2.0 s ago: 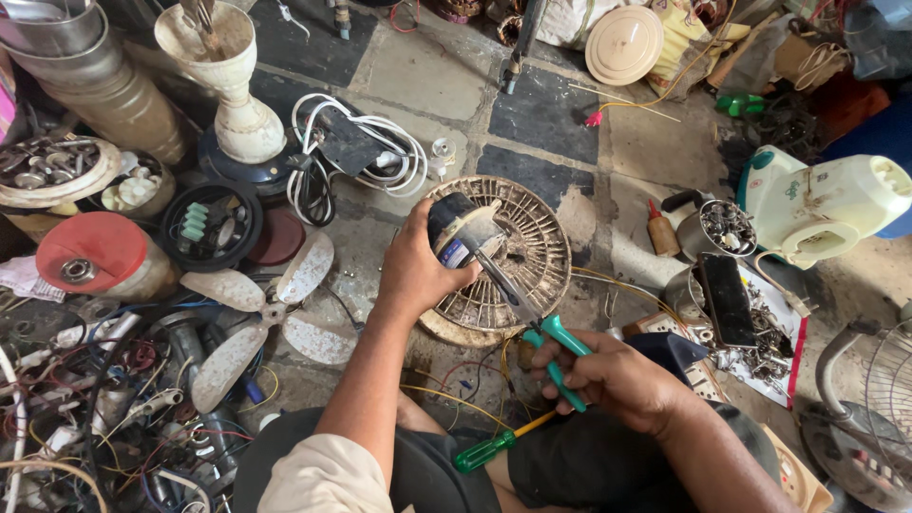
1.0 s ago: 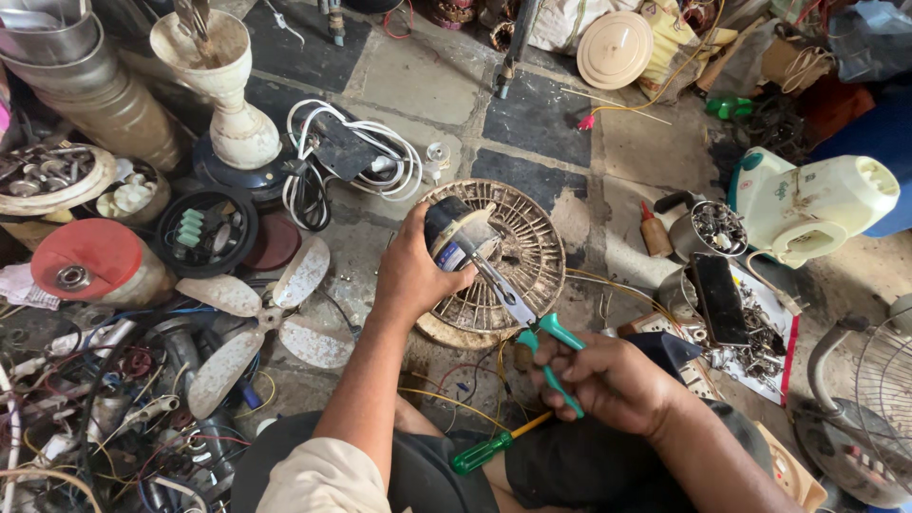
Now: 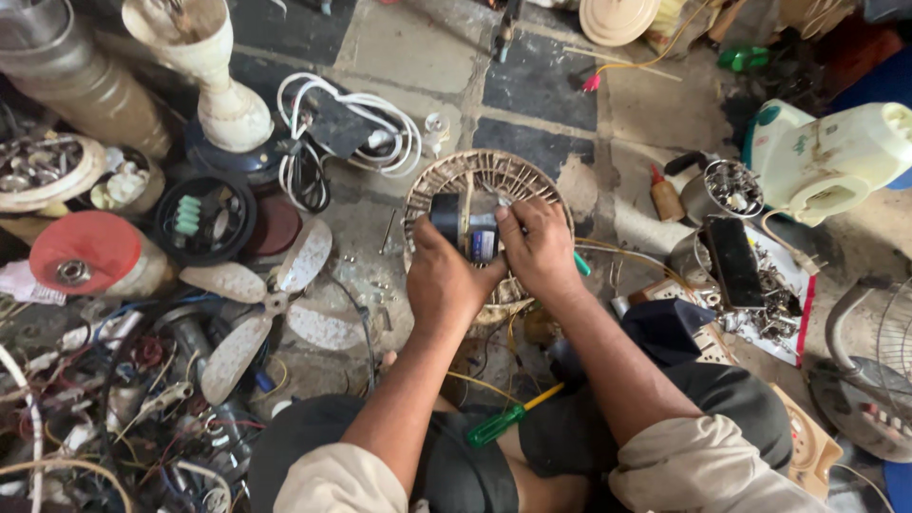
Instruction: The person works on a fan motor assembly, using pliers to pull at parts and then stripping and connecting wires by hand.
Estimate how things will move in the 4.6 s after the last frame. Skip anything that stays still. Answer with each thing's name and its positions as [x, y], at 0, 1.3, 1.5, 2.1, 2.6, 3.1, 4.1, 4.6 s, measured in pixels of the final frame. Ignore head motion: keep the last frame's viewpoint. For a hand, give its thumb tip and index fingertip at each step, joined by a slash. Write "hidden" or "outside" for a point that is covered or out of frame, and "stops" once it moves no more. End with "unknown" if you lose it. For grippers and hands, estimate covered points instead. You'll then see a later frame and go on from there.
black fan motor with blue label: [465, 225] [476, 213] [476, 216] [484, 213] stops
left hand: [503, 254]/[424, 215] [511, 237]/[438, 201] [510, 239]/[438, 203] [516, 244]/[443, 201] [519, 244]/[446, 199] [518, 245]/[447, 199] [449, 196]/[445, 190] [448, 190]/[444, 188]
right hand: [502, 213]/[509, 212] [508, 222]/[514, 218] [510, 225]/[518, 217] [522, 223]/[528, 216] stops

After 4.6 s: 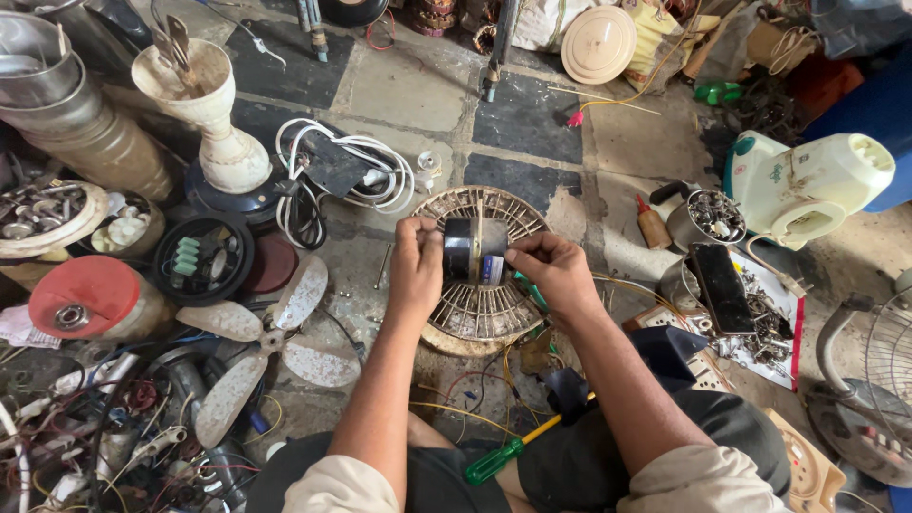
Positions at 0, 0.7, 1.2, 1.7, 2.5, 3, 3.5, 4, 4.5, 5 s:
black fan motor with blue label: [475, 249] [471, 241] [471, 243] [471, 243] [471, 243] [475, 245] [468, 233] [449, 239] [457, 239] [461, 240]
green-handled long-nose pliers: [523, 281] [523, 281] [523, 281] [523, 281] [523, 281] [516, 273] [510, 266] [505, 260] [541, 313] [539, 318]
long thin metal bolt: hidden [418, 233] [450, 236] [446, 238] [387, 279] [352, 303] stops
left hand: [434, 229]/[431, 227] [377, 224]/[376, 216] [409, 217]/[414, 213] [413, 218]/[418, 216] [335, 247]/[329, 239] [415, 277]/[398, 256] [479, 264]/[430, 232] [476, 253]/[423, 221] [478, 268]/[428, 211] [476, 273]/[431, 208]
right hand: [509, 257]/[512, 252] [511, 245]/[515, 243] [495, 238]/[495, 228] [492, 235]/[493, 248] [556, 234]/[545, 241] [508, 274]/[513, 271] [506, 238]/[510, 240] [525, 290]/[536, 261] [584, 371]/[561, 354] [585, 369]/[554, 356]

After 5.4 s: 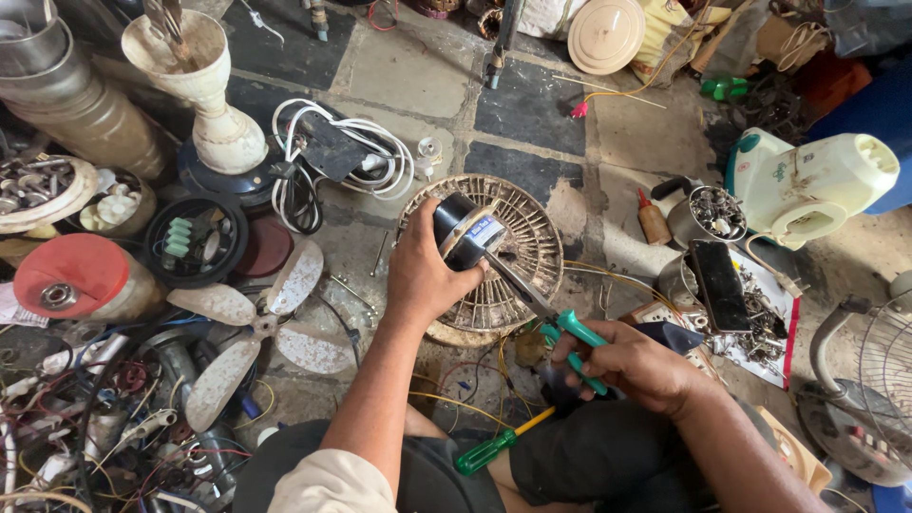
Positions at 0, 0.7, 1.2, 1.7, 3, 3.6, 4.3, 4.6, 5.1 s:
green-handled long-nose pliers: [549, 315] [547, 312] [551, 310] [555, 313] [550, 311] [560, 298] [549, 314] [557, 306] [544, 270]
right hand: [590, 362]/[561, 353] [595, 363]/[556, 354] [592, 358]/[563, 350] [576, 365]/[553, 345] [585, 359]/[559, 349] [583, 352]/[565, 316] [597, 360]/[569, 351] [581, 355]/[574, 320] [545, 296]/[555, 272]

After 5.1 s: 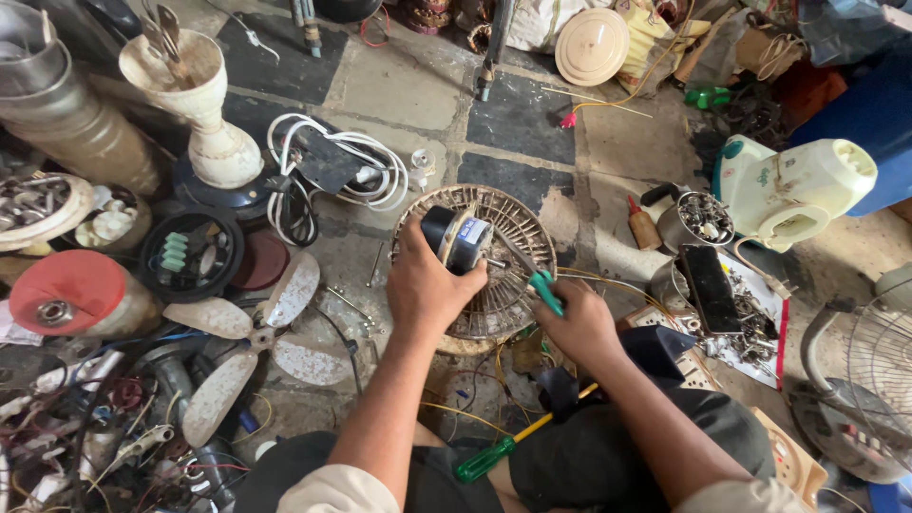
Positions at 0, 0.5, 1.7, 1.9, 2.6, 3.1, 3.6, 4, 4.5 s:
black fan motor with blue label: [456, 239] [458, 243] [462, 247] [471, 249] [469, 252] stops
green-handled long-nose pliers: [537, 278] hidden hidden hidden [515, 246] stops
left hand: [479, 264]/[413, 217] [487, 265]/[416, 217] [501, 275]/[426, 238] [500, 283]/[430, 236] [491, 278]/[432, 250] [429, 247]/[423, 252] [422, 252]/[423, 248] [427, 240]/[422, 241] [427, 249]/[424, 244]
right hand: [539, 303]/[549, 280] [489, 252]/[495, 254] [501, 262]/[503, 255] [505, 254]/[506, 253] [509, 266]/[508, 262] stops

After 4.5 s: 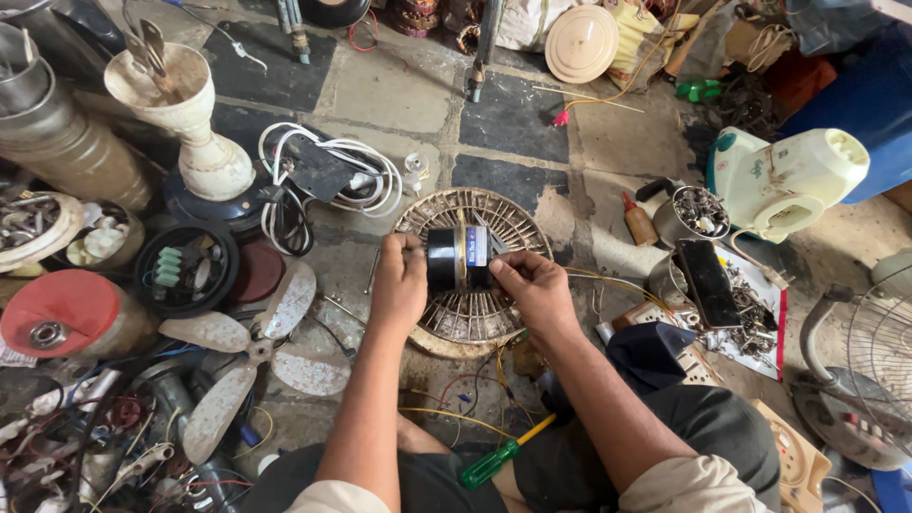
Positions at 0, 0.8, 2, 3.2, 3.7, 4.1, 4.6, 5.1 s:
black fan motor with blue label: [459, 258] [441, 265] [424, 267] [424, 267] [437, 259] [459, 247] [468, 238] [469, 241]
green-handled long-nose pliers: [500, 248] [500, 248] [500, 248] [500, 248] [500, 248] [500, 248] [500, 248] [543, 290]
long thin metal bolt: [418, 252] [378, 267] [380, 247] hidden hidden [354, 313] stops
left hand: [418, 251]/[415, 246] [332, 259]/[329, 253] [319, 223]/[315, 207] [334, 269]/[319, 267] [454, 261]/[405, 240] [490, 267]/[422, 224] [490, 264]/[430, 214] [487, 271]/[437, 211]
right hand: [494, 265]/[493, 263] [478, 249]/[478, 244] [428, 251]/[435, 245] [472, 307]/[478, 305] [463, 300]/[469, 299] [521, 288]/[536, 272] [544, 296]/[551, 282] [537, 323]/[551, 294]

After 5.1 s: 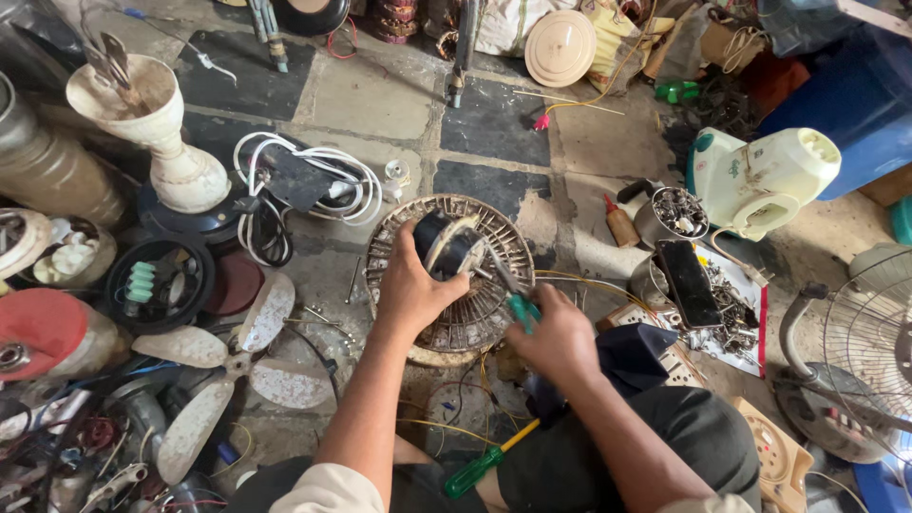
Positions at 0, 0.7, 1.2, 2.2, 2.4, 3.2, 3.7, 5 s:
green-handled long-nose pliers: [516, 295] [518, 336] [524, 330] [532, 324] [532, 320] [526, 325] [528, 326] hidden
left hand: [466, 275]/[414, 215] [466, 286]/[437, 211] [465, 286]/[437, 209] [467, 286]/[438, 210] [468, 286]/[438, 208] [468, 285]/[439, 209] [469, 285]/[441, 209] [472, 276]/[396, 230]
right hand: [519, 326]/[534, 296] [562, 392]/[526, 364] [566, 376]/[541, 353] [566, 374]/[544, 359] [567, 372]/[561, 333] [574, 375]/[558, 360] [582, 373]/[551, 362] [472, 248]/[474, 253]

